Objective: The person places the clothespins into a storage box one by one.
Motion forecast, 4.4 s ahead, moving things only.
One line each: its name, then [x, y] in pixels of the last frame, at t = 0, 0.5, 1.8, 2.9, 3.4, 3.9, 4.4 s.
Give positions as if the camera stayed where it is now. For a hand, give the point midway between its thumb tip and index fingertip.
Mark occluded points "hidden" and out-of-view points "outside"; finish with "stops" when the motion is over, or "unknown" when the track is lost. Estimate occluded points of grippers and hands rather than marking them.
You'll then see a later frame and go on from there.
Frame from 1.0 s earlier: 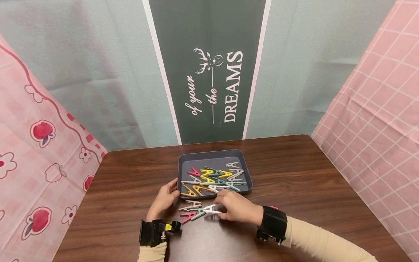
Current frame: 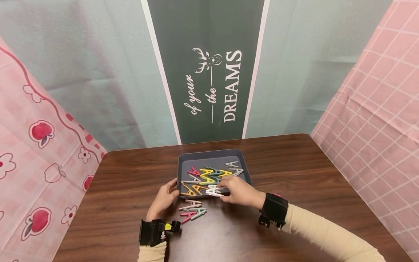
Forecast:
white clothespin: [213, 192] [215, 182] [220, 166] stops
right hand: [223, 196] [224, 186] [227, 168] [230, 165] [230, 166] [228, 170] [221, 178]

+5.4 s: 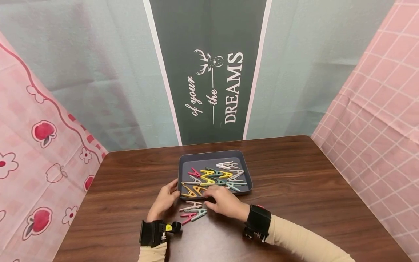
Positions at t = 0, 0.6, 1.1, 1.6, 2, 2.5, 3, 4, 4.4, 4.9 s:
mint green clothespin: [200, 213] [200, 213] [199, 215] [200, 217] [201, 217] [203, 209] [205, 207] [204, 187] [202, 180] [202, 176]
right hand: [207, 203] [204, 216] [202, 218] [202, 219] [204, 218] [206, 211] [209, 209] [207, 189] [207, 183] [206, 178]

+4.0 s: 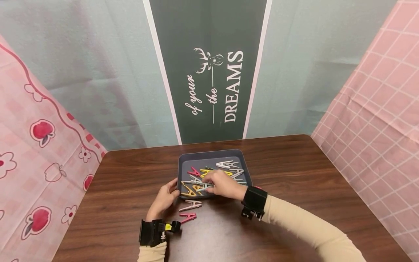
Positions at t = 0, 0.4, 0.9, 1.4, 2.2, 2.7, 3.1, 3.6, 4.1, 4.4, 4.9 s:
mint green clothespin: [204, 186] [202, 180] [202, 176] [202, 170] [205, 161] [207, 161] [207, 161] [204, 162] [207, 164] stops
right hand: [207, 188] [207, 182] [206, 178] [208, 172] [210, 164] [214, 162] [215, 163] [212, 166] [205, 173] [200, 181] [193, 196]

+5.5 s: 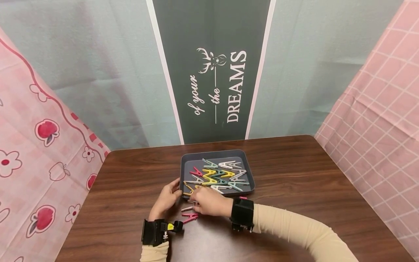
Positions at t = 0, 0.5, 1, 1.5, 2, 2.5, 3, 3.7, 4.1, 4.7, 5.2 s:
pale pink clothespin: [192, 205] [191, 205] [192, 206] [191, 207] [194, 207] [197, 207] [198, 203] [197, 196] [195, 189] [195, 184] [198, 177]
right hand: [196, 207] [201, 209] [200, 209] [198, 209] [200, 208] [206, 210] [206, 206] [204, 198] [202, 191] [201, 186] [204, 179]

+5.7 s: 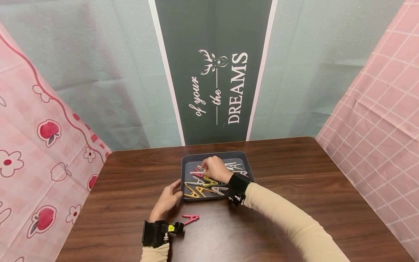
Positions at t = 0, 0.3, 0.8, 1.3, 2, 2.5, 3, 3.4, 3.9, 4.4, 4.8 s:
pale pink clothespin: [200, 170] [200, 165] [199, 160] [200, 160] [202, 164] stops
right hand: [206, 173] [206, 167] [206, 161] [206, 163] [210, 162] [209, 165] [205, 178] [198, 186] [194, 203] [193, 221] [196, 226]

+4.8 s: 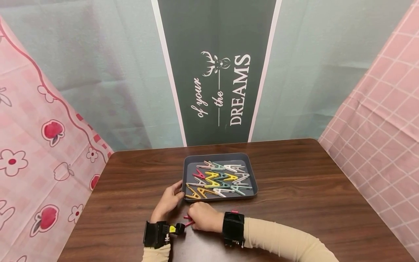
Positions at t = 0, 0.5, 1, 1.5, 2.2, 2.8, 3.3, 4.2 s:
hot pink clothespin: [189, 221] [188, 222] [192, 223] [195, 217] [195, 201] [195, 180] [193, 168] [191, 162]
right hand: [197, 227] [195, 225] [199, 224] [202, 219] [199, 204] [197, 184] [197, 171] [195, 167]

